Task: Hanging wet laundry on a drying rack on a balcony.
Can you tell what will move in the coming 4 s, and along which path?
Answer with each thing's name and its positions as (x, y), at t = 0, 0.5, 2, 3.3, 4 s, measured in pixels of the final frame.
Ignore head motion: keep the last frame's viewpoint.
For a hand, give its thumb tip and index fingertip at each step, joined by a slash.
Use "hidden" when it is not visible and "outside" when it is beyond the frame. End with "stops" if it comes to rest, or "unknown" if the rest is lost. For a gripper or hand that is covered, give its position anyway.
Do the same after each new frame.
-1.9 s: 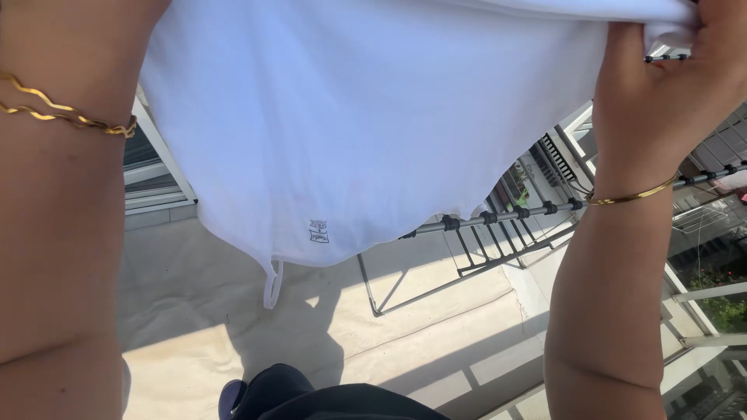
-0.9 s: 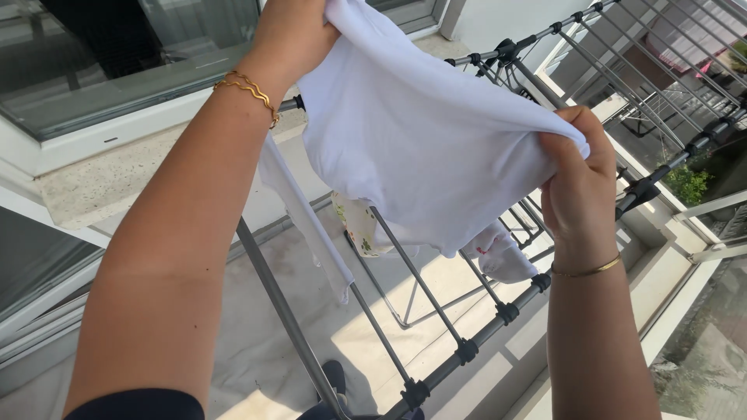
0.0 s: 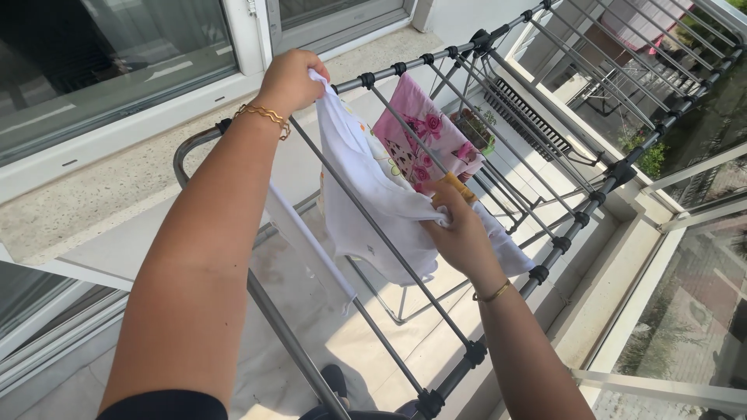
white camisole: (373, 198) (316, 199) (329, 221) stops
left hand: (322, 91)/(326, 82) (142, 1)/(163, 11) (244, 171)/(218, 139) outside outside
right hand: (419, 220)/(422, 190) (410, 289)/(418, 244) (365, 311)/(373, 273) outside outside

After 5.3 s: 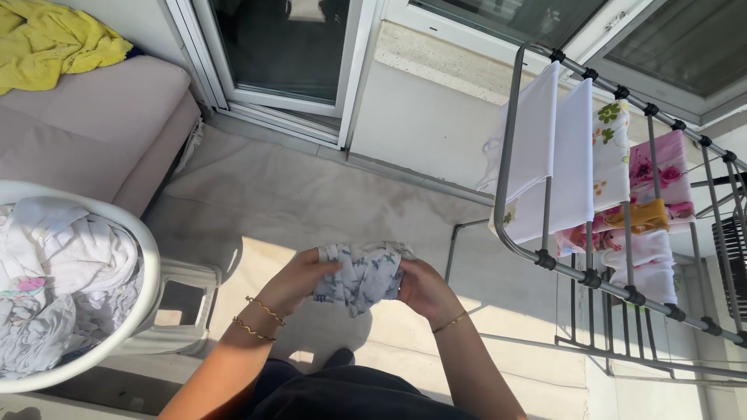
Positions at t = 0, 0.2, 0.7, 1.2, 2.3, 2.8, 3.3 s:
white underwear with blue print: (362, 275) (366, 289) (385, 237) (362, 227) (345, 166) (338, 160) (318, 266)
left hand: (340, 266)/(348, 264) (326, 257)/(329, 250) (353, 264)/(347, 213) (307, 177)/(307, 184) (284, 112)/(292, 128) (266, 75)/(269, 84) (268, 201)/(275, 205)
right hand: (389, 265)/(378, 262) (407, 277)/(405, 270) (420, 260)/(433, 215) (465, 198)/(458, 193) (441, 179)/(442, 172) (447, 180)/(443, 168) (408, 286)/(399, 292)

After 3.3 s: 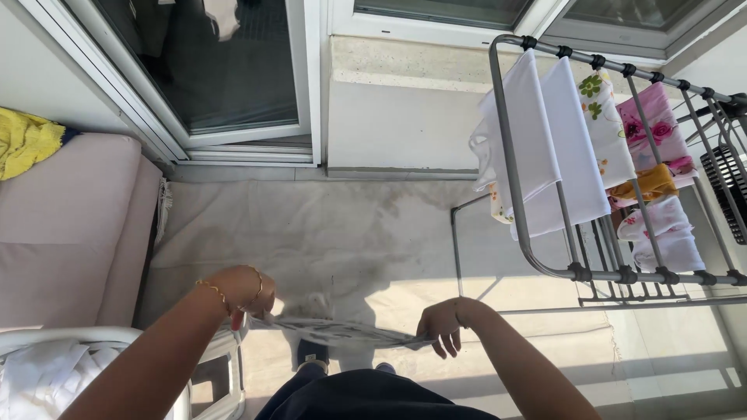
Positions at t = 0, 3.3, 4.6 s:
white underwear with blue print: (338, 334) outside (741, 174)
left hand: (267, 286)/(276, 285) outside (669, 168)/(692, 141)
right hand: (433, 323)/(426, 330) outside (711, 210)/(710, 192)

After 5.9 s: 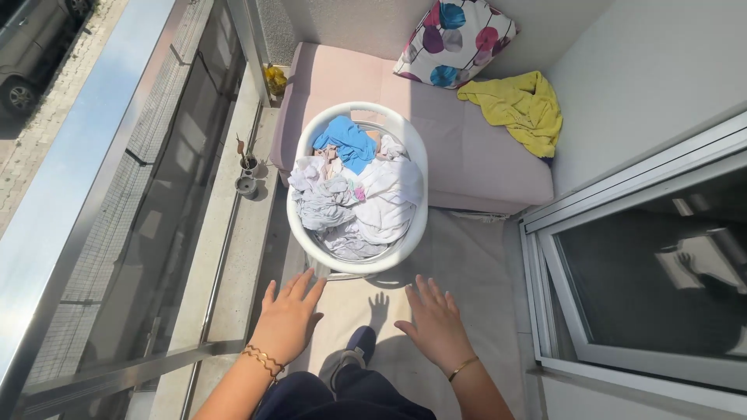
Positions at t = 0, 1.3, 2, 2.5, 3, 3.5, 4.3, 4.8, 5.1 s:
blue ribbed T-shirt: (347, 141) (373, 157) (538, 354) outside outside outside outside outside outside
left hand: (318, 315)/(322, 278) (370, 122)/(386, 123) (533, 319)/(548, 331) outside outside outside outside (558, 362)/(559, 368) (630, 399)/(620, 410)
right hand: (395, 325)/(410, 288) (379, 207)/(415, 177) (522, 390)/(553, 386) outside outside outside outside outside outside

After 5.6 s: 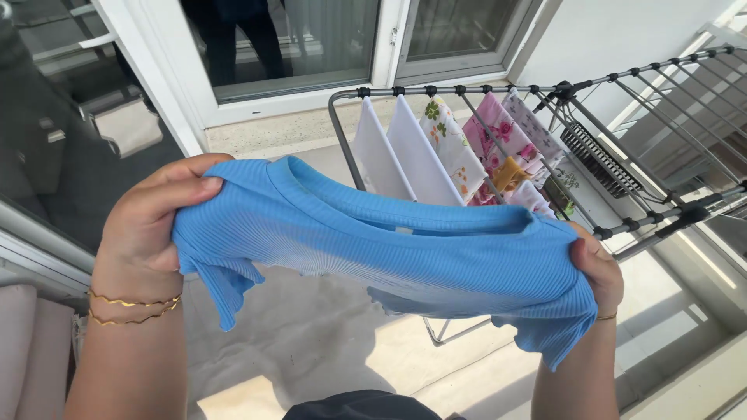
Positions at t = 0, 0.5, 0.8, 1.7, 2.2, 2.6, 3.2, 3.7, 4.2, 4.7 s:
blue ribbed T-shirt: (391, 251) outside outside outside (703, 101) (679, 111) (656, 108) (622, 138) (651, 121) (696, 123)
left hand: (217, 185)/(251, 179) outside/(716, 306) outside outside (727, 88)/(718, 90) (605, 80)/(605, 75) (580, 64)/(576, 68) (563, 143)/(563, 134) (615, 157)/(612, 151) (622, 301)/(610, 277)
right hand: (572, 239)/(536, 226) (716, 311)/(706, 282) outside (696, 152)/(695, 148) (709, 103)/(721, 86) outside/(745, 109) (689, 140)/(680, 138) (646, 189)/(629, 178) (658, 164)/(654, 156) (654, 290)/(632, 265)

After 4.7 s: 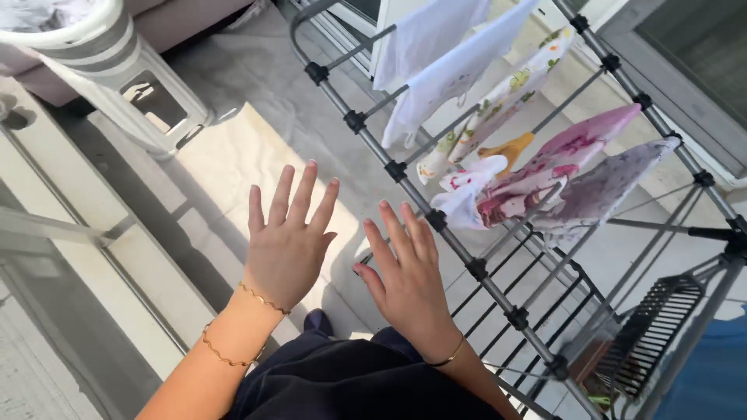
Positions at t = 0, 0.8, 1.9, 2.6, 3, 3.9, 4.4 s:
light grey garment: hidden outside (32, 60) outside outside (286, 140) (401, 296)
left hand: (340, 247)/(344, 196) (132, 183)/(104, 136) (83, 94)/(83, 90) outside outside (300, 162)/(328, 146) (416, 302)/(432, 327)
right hand: (363, 274)/(376, 231) (158, 135)/(149, 100) (113, 92)/(96, 81) (107, 60)/(111, 46) (104, 31)/(121, 4) (311, 212)/(356, 192) (399, 355)/(447, 360)

